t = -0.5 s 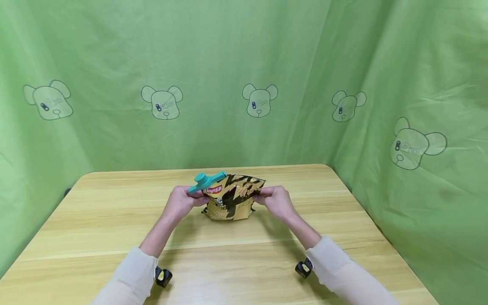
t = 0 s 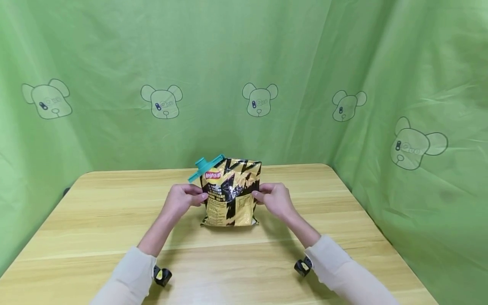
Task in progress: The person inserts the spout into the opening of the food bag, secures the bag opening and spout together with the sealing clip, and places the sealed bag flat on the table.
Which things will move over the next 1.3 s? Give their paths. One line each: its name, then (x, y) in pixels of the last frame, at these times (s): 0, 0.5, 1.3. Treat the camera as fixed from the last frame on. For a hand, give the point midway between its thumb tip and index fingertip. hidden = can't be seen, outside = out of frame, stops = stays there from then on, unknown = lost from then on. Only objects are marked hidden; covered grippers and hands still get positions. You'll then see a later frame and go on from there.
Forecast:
yellow and black snack bag with teal spout clip: (230, 194) (229, 202) (228, 212)
left hand: (219, 193) (218, 200) (217, 207)
right hand: (264, 193) (263, 195) (260, 204)

